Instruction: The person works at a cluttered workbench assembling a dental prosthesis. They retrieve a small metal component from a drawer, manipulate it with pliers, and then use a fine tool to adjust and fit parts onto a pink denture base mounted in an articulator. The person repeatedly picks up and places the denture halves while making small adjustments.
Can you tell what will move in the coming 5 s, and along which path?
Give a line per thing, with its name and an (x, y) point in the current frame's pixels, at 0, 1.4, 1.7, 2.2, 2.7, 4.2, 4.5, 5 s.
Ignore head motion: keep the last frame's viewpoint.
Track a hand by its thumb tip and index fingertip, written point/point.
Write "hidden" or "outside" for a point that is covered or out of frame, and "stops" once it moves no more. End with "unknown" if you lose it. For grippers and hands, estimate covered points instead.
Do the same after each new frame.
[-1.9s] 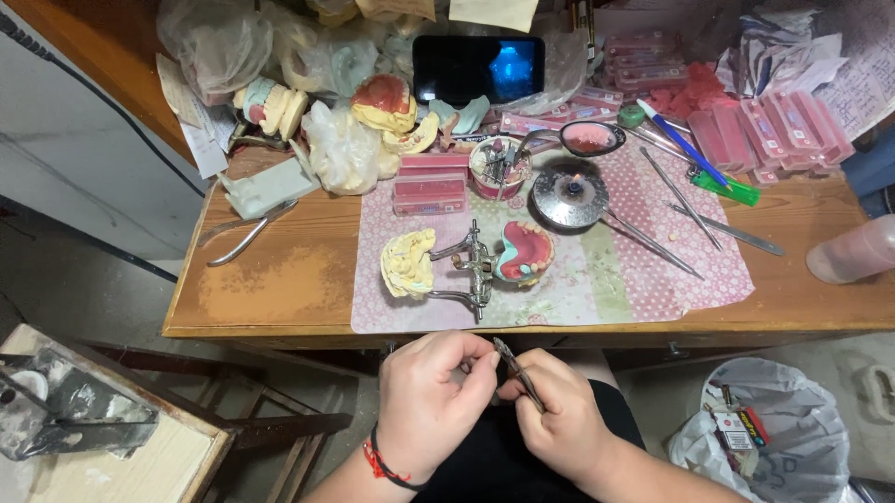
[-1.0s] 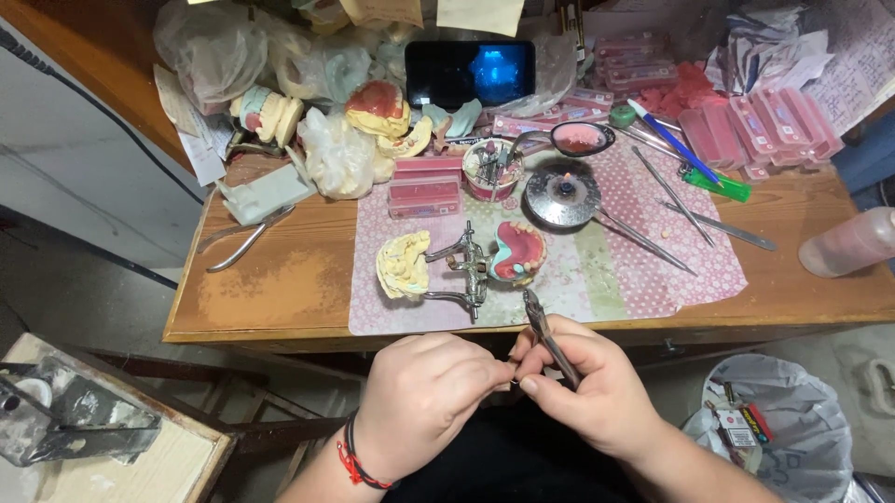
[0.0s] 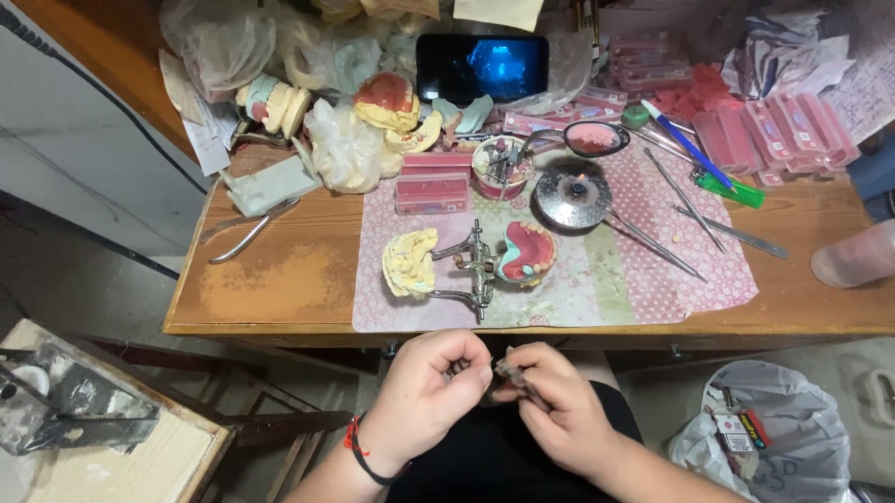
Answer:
steel pliers: (522, 381) (532, 381) (529, 377) (530, 384) (544, 413) (621, 340) (749, 239) (748, 226)
small metal wire clasp: (494, 366) hidden hidden hidden (529, 405) (490, 364) (410, 320) hidden
left hand: (488, 370)/(481, 381) (518, 393)/(499, 379) (497, 361)/(497, 366) (496, 366)/(501, 362) (520, 400)/(525, 400) (478, 364)/(473, 363) (403, 319)/(398, 319) (365, 234)/(370, 240)
right hand: (524, 392)/(499, 392) (537, 379)/(522, 394) (542, 374)/(519, 390) (545, 392)/(526, 416) (552, 427)/(568, 459) (595, 369)/(581, 333) (736, 261)/(756, 245) (731, 245)/(748, 239)

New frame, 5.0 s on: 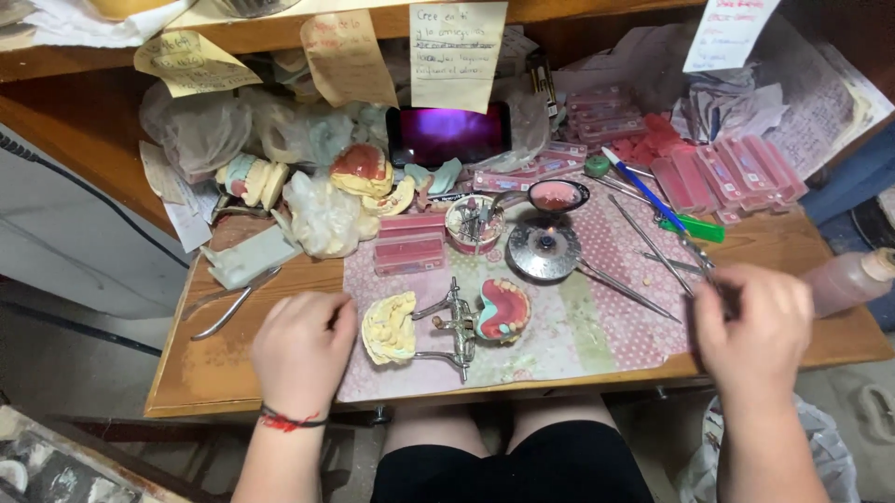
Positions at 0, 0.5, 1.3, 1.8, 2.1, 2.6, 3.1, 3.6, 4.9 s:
thin metal wax carving tool: (629, 292) (625, 284) (606, 260) stops
left hand: (344, 303)/(350, 307) (368, 295)/(363, 309) (416, 372)/(375, 260) (433, 369)/(389, 281) (433, 366)/(403, 287) (429, 365)/(401, 283) (426, 363)/(399, 283) (422, 362)/(394, 282) (418, 359)/(389, 280)
right hand: (696, 287)/(711, 281) (655, 303)/(647, 304) (611, 264)/(604, 253) (632, 262)/(614, 259) stops

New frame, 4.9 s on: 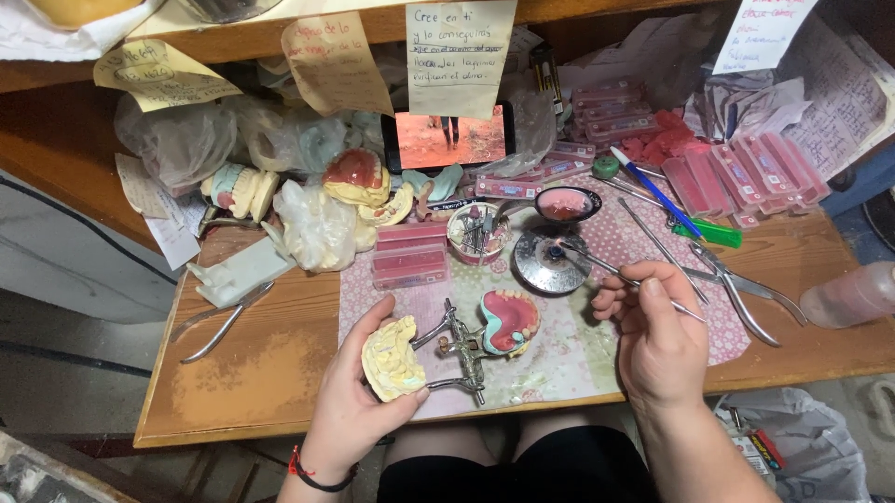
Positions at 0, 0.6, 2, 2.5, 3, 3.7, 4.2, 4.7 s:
thin metal wax carving tool: (631, 282) (618, 277) (564, 367) (543, 376) stops
right hand: (647, 280)/(628, 275) (629, 281)/(613, 268) (593, 410)/(572, 374) (556, 406)/(535, 380) (554, 405)/(535, 380) (553, 406)/(534, 382) (565, 410)/(542, 382) (559, 398)/(534, 378)

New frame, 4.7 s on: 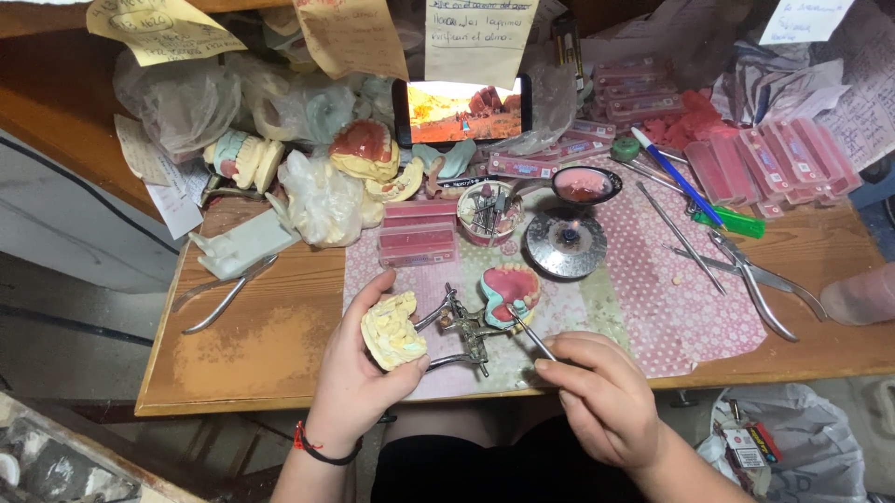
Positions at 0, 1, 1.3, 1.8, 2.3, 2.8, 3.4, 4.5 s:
thin metal wax carving tool: (554, 361) (551, 367) (549, 367) (554, 369) (609, 316) (686, 246) (644, 283) (643, 277)
metal articulator with yellow cast and pink denture: (463, 326) (464, 328) (464, 329) (465, 329) (466, 332) (463, 340) (457, 345) (450, 326)
left hand: (423, 363)/(392, 277) (423, 363)/(392, 277) (423, 364)/(392, 277) (424, 364)/(393, 278) (423, 364)/(393, 278) (419, 379)/(394, 306) (411, 396)/(384, 298) (363, 280)/(373, 271)
right hand: (567, 387)/(542, 366) (569, 394)/(544, 368) (567, 399)/(542, 370) (571, 400)/(545, 371) (634, 348)/(604, 319) (685, 252)/(667, 231) (656, 292)/(645, 280) (656, 289)/(648, 274)

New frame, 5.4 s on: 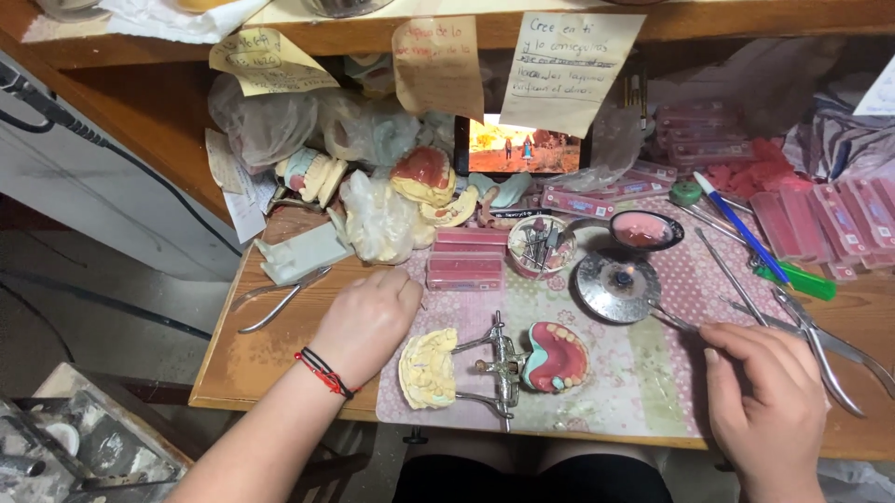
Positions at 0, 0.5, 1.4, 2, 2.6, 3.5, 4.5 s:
thin metal wax carving tool: (701, 333) (716, 348) stops
small metal wire clasp: (422, 305) (471, 327) (614, 394) hidden hidden (558, 391) hidden
left hand: (392, 304)/(402, 303) (442, 351)/(455, 351) (594, 397)/(600, 390) (595, 420)/(587, 417) (590, 452)/(580, 448) (529, 409)/(533, 411) (538, 388)/(550, 377)
right hand: (716, 346)/(706, 335) (668, 412)/(666, 398) (655, 383)/(650, 380) (599, 437)/(630, 448) (590, 434)/(578, 440) (567, 405)/(570, 404) (582, 396)/(596, 352)

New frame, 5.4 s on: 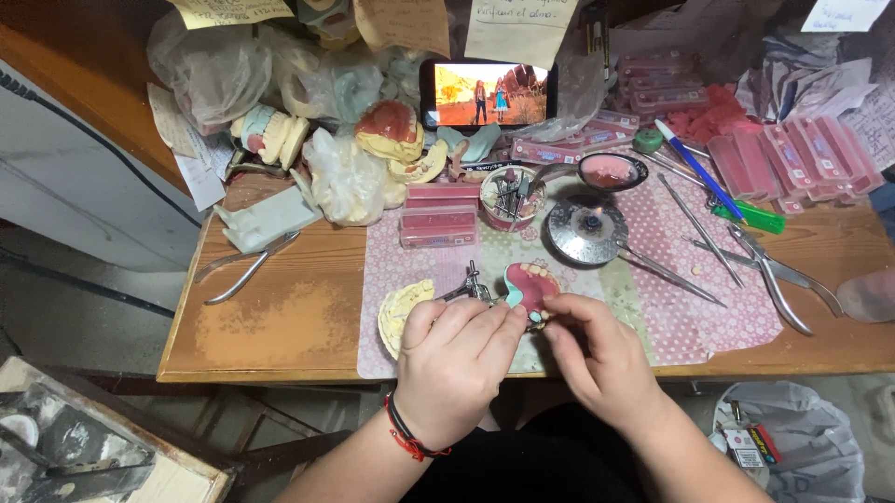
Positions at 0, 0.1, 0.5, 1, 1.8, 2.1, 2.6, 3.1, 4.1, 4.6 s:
metal articulator with yellow cast and pink denture: (473, 298) (472, 296) (472, 295) (469, 293) (466, 288) (467, 289) (483, 286) (492, 284) stops
right hand: (553, 331)/(554, 302) (547, 334)/(554, 302) (545, 327)/(552, 301) (544, 327)/(556, 303) (541, 325)/(550, 312) (541, 324)/(550, 312) (542, 323)/(536, 294) (539, 323)/(536, 305) stops

